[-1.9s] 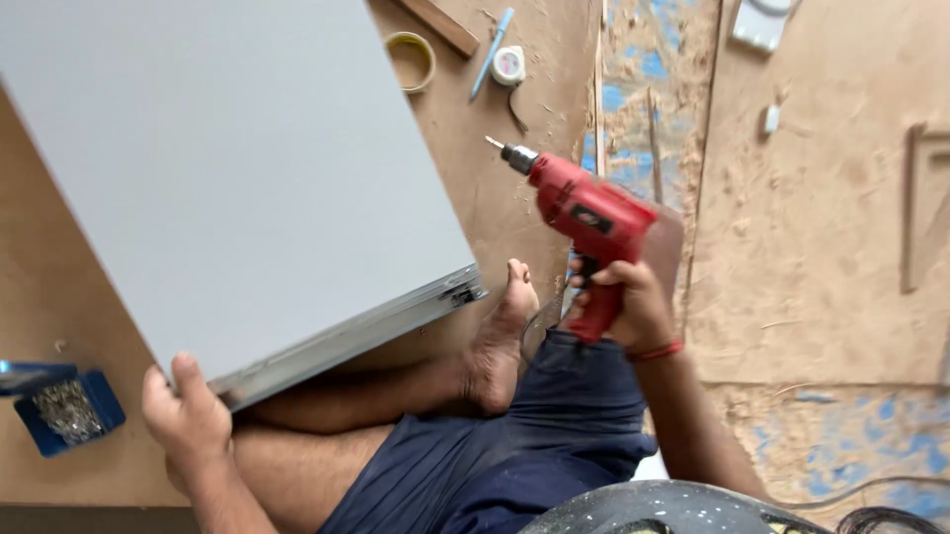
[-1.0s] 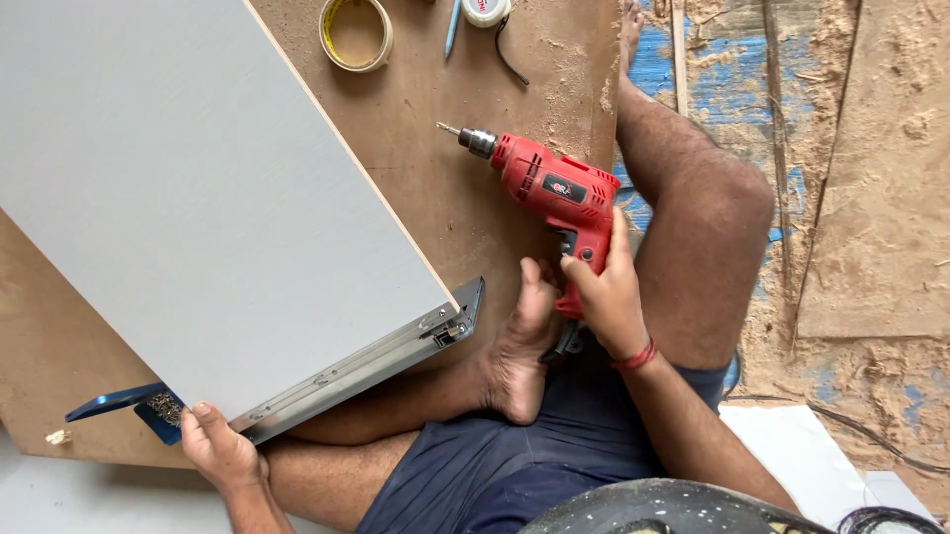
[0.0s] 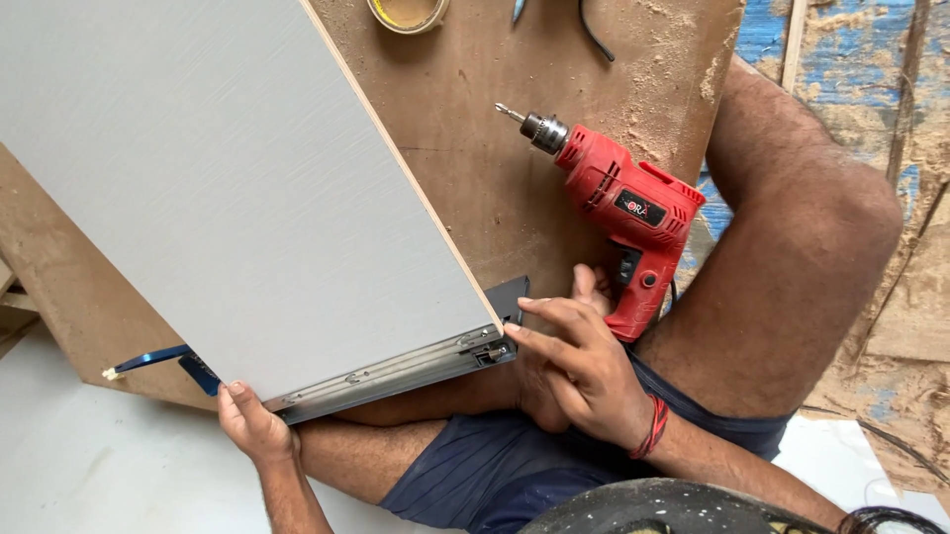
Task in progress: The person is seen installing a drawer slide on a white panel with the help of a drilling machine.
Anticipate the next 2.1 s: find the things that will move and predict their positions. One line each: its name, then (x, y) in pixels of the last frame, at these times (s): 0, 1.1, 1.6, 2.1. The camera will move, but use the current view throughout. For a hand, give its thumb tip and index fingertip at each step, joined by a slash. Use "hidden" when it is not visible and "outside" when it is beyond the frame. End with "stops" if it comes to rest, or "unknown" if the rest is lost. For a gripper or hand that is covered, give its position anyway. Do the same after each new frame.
red electric drill: (632, 202) (632, 202) (632, 202) (541, 198)
left hand: (233, 384)/(246, 363) (241, 385)/(240, 384) (415, 451)/(407, 433) (447, 364)/(447, 357)
right hand: (551, 361)/(513, 330) (481, 290)/(498, 282) (476, 378)/(474, 385) (598, 212)/(605, 182)

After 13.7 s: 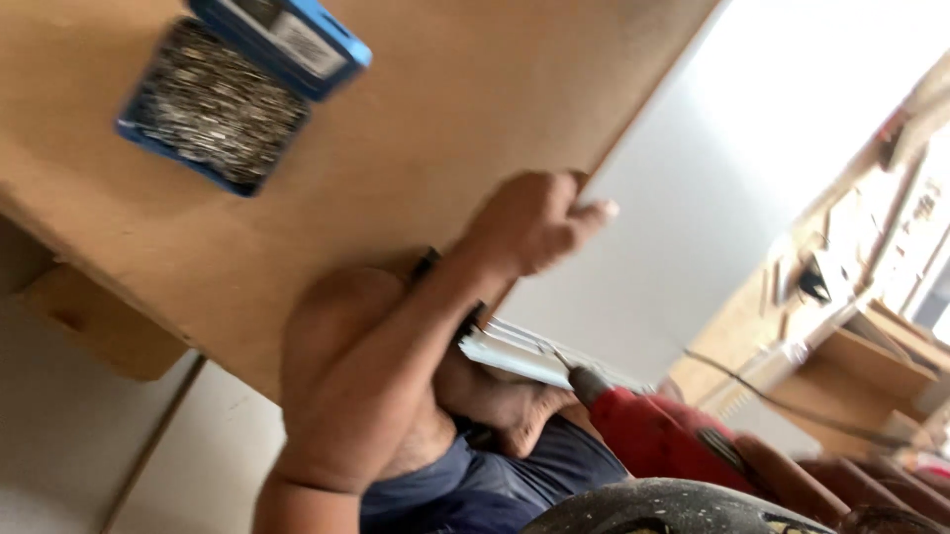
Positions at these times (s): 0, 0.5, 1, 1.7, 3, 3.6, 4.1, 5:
red electric drill: hidden hidden (576, 484) (597, 504) (598, 505) (643, 517) (667, 517) (688, 518)
small metal screw: hidden hidden hidden (542, 419) (576, 448) (596, 421) (585, 408) (587, 398)
left hand: (609, 203)/(567, 231) (600, 144)/(539, 161) (530, 410)/(525, 390) (547, 408)/(544, 407) (571, 448)/(578, 443) (592, 446)/(604, 419) (589, 456)/(590, 402) (593, 459)/(591, 391)

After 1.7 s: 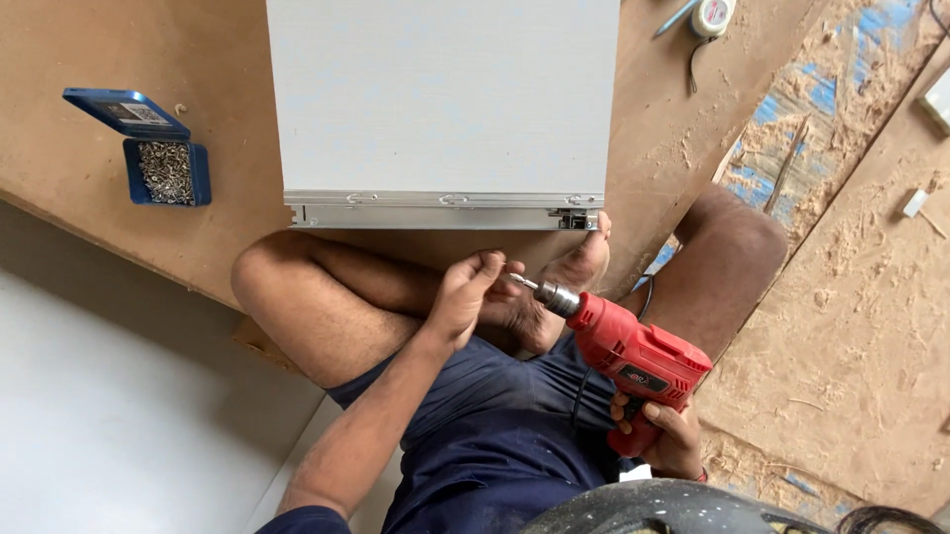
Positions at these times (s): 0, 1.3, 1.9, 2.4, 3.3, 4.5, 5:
red electric drill: (638, 359) (622, 354) (623, 334) (606, 311) (597, 294) hidden hidden
small metal screw: (506, 273) (484, 270) (474, 234) (459, 225) (457, 216) (467, 213) (467, 213)
left hand: (496, 259)/(506, 262) (469, 267)/(484, 265) (470, 254)/(487, 230) (463, 262)/(478, 223) (460, 261)/(479, 213) (484, 267)/(516, 249) (474, 243)/(501, 247)
right hand: (653, 405)/(634, 370) (632, 407)/(629, 374) (641, 394)/(664, 346) (633, 368)/(663, 289) (634, 350)/(652, 253) unknown

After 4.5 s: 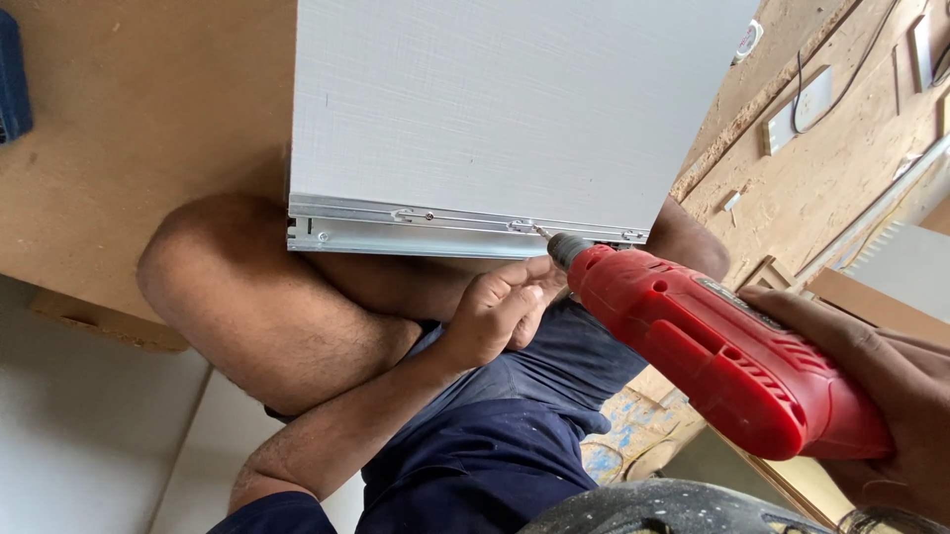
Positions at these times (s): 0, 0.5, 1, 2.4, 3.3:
left hand: (538, 289)/(570, 267) (533, 262)/(546, 260) (537, 263)/(545, 260) (494, 228)/(505, 207) (514, 239)/(513, 247)

